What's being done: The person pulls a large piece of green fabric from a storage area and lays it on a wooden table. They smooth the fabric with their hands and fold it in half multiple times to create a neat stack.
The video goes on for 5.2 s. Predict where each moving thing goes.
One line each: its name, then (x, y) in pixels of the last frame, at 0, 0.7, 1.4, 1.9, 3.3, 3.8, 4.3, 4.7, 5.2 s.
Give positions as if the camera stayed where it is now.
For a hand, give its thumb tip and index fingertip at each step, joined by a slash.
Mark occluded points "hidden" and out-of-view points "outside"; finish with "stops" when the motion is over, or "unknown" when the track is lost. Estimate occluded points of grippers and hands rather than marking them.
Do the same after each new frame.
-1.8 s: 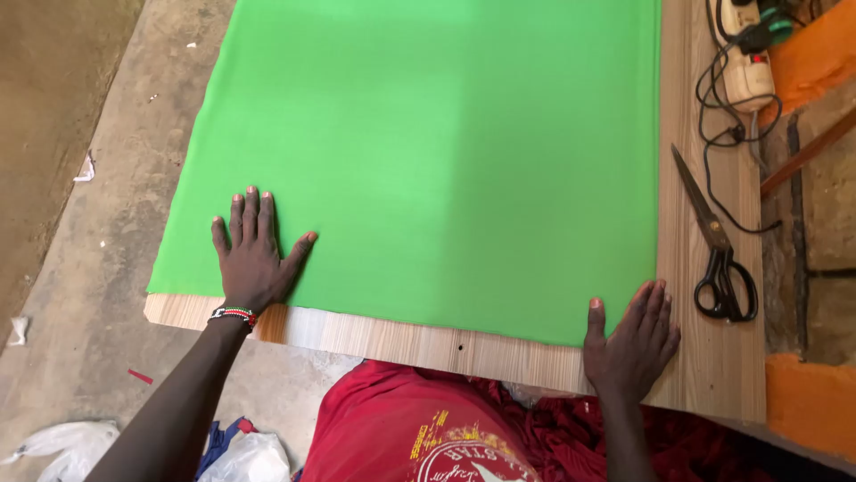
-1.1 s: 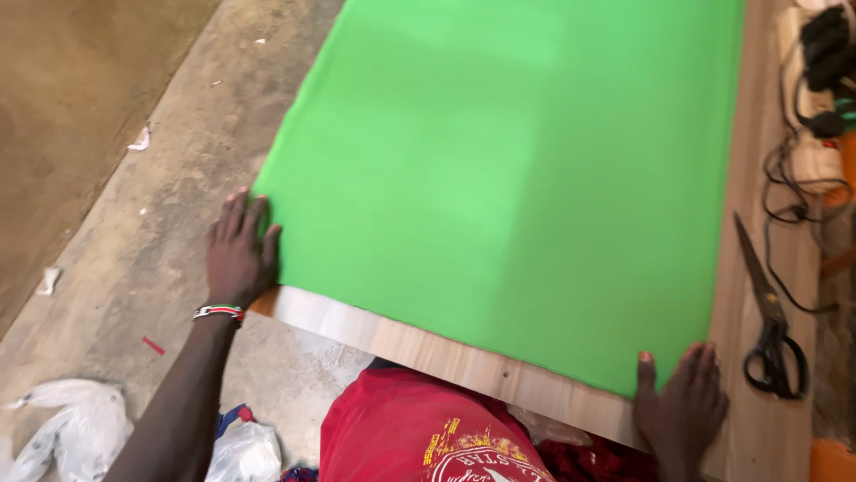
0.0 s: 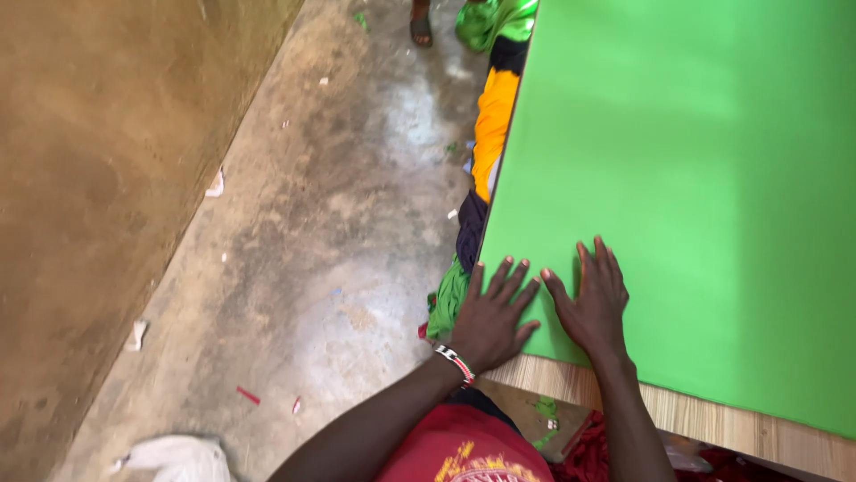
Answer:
large green fabric sheet: hidden outside (297, 106) (337, 110) (336, 141) (320, 145) (321, 158) (325, 169) (358, 176)
left hand: (541, 324)/(540, 281) (328, 288)/(317, 264) outside/(104, 50) (217, 265)/(246, 223) (243, 234)/(234, 240) (247, 261)/(258, 251) (253, 301)/(272, 264) (231, 295)/(236, 285) (146, 279)/(156, 278)
right hand: (544, 273)/(578, 249) (489, 253)/(515, 218) (242, 59)/(234, 68) (237, 178)/(260, 164) (284, 261)/(299, 260) (273, 267)/(285, 261) (278, 275)/(282, 269) (275, 287)/(292, 281) (409, 298)/(393, 308)

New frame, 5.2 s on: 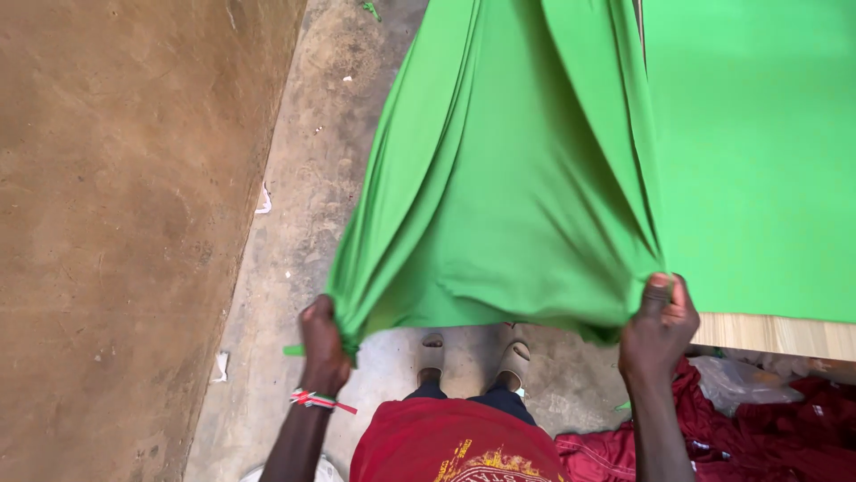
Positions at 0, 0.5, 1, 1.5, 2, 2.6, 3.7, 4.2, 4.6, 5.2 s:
large green fabric sheet: (508, 167) (495, 167) (563, 165) (487, 150) (447, 152) (502, 130) (475, 161) (465, 140) (448, 155) (472, 151)
left hand: (336, 304)/(345, 302) (501, 221)/(506, 215) (440, 293)/(449, 276) (450, 274)/(456, 264) (456, 320)/(461, 322) (479, 308)/(471, 321) (490, 271)/(488, 286) (485, 263)/(476, 273) (481, 283)/(475, 294) (482, 296)/(468, 297)
right hand: (659, 277)/(642, 290) (530, 319)/(527, 307) (730, 305)/(721, 349) (543, 297)/(525, 304) (503, 264)/(511, 279) (529, 262)/(523, 267) (498, 301)/(507, 300) (474, 312)/(486, 307) (478, 314)/(480, 309) (482, 316)/(490, 317)

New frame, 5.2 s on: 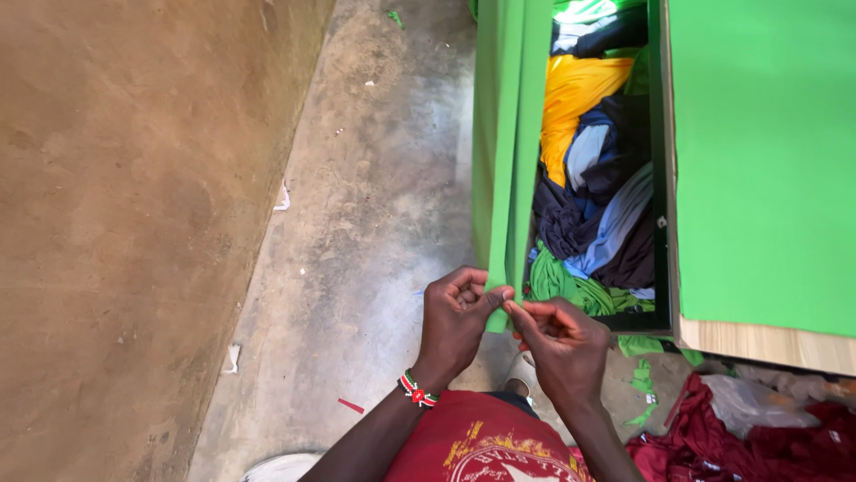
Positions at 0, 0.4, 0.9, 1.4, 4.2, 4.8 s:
large green fabric sheet: (508, 147) (495, 151) (484, 154) (482, 144) (315, 30) (652, 100)
left hand: (511, 288)/(496, 289) (500, 296)/(498, 282) (491, 292)/(497, 290) (491, 278)/(496, 275) unknown
right hand: (510, 307)/(518, 309) (506, 322)/(505, 305) (492, 320)/(493, 309) (520, 284)/(513, 270) (527, 180)/(525, 190) outside

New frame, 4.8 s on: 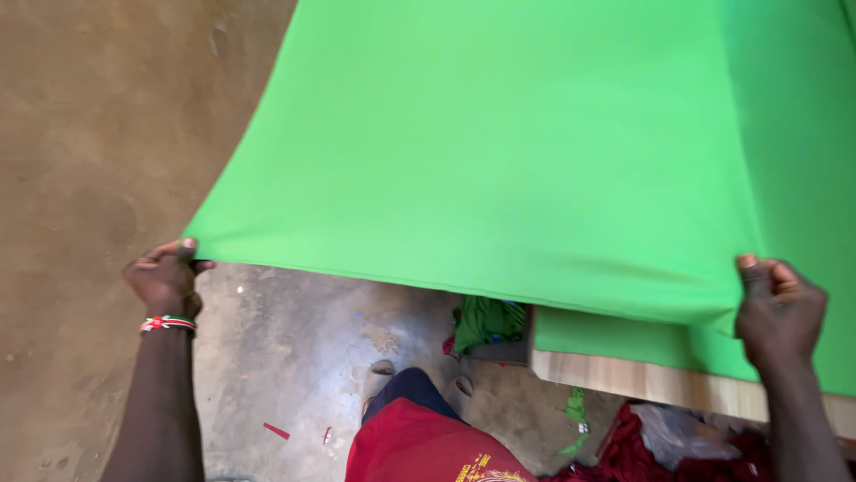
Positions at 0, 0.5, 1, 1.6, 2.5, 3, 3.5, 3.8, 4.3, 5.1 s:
large green fabric sheet: (495, 147) (637, 147) (754, 186) (753, 204) (785, 223) (784, 229) (775, 240) (784, 245) (795, 257) (778, 278)
left hand: (193, 238)/(189, 243) (365, 227)/(360, 229) (501, 257)/(497, 263) (503, 262)/(492, 262) (536, 290)/(525, 286) (542, 297)/(534, 294) (538, 304)/(530, 305) (538, 310)/(531, 312) (549, 321)/(543, 319) (545, 328)/(538, 329)
right hand: (744, 253)/(740, 282) outside outside outside outside outside outside outside outside outside

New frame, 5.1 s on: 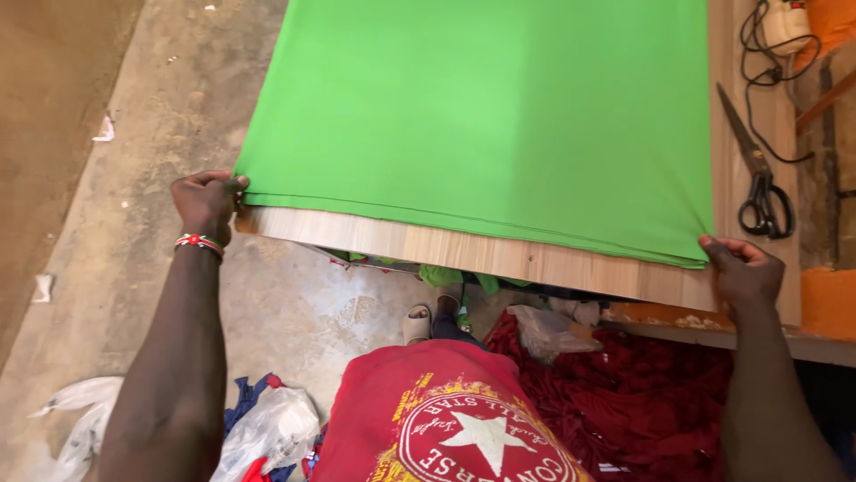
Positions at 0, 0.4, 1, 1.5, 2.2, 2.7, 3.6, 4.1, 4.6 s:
large green fabric sheet: (484, 120) (494, 117) (492, 121) (492, 114) (510, 86) (499, 57) (497, 17) outside outside
left hand: (246, 180)/(233, 178) (245, 184)/(231, 181) (240, 193)/(230, 187) (241, 192)/(232, 187) (245, 200)/(245, 195) (246, 188)/(241, 185) (606, 63)/(586, 13) (612, 55)/(593, 5) (684, 12)/outside
right hand: (702, 239)/(712, 245) (704, 242)/(715, 245) (705, 244)/(715, 250) (702, 243)/(713, 248) (685, 202)/(722, 197) (653, 112)/(696, 90) (643, 99)/(690, 76) (656, 27)/(701, 8) (655, 28)/(701, 8)

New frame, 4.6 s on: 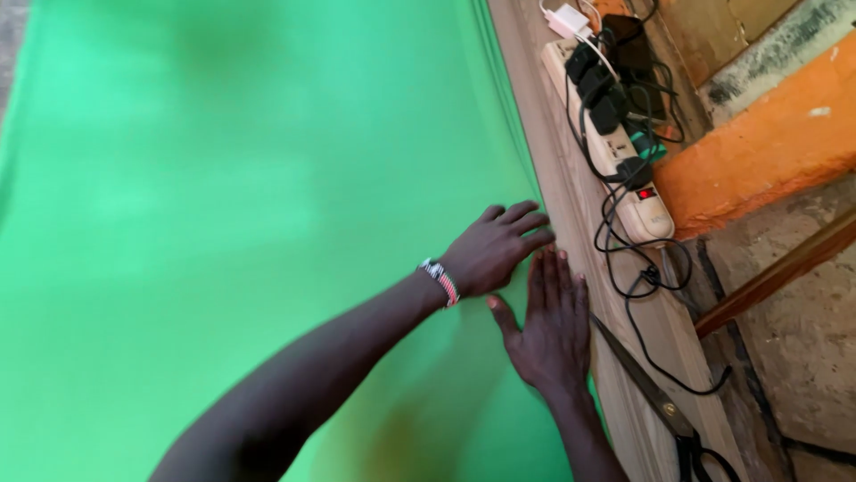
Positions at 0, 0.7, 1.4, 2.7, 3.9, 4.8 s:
large green fabric sheet: (281, 234) (376, 209) (443, 261) (445, 300) (449, 323) (410, 416)
left hand: (517, 254)/(542, 242) (548, 217)/(547, 220) (545, 220)/(547, 213) (496, 142)/(503, 136) outside/(571, 459) outside
right hand: (486, 303)/(534, 259) (497, 295)/(547, 253) (514, 299)/(567, 254) (527, 306)/(578, 262) (521, 306)/(558, 268) outside

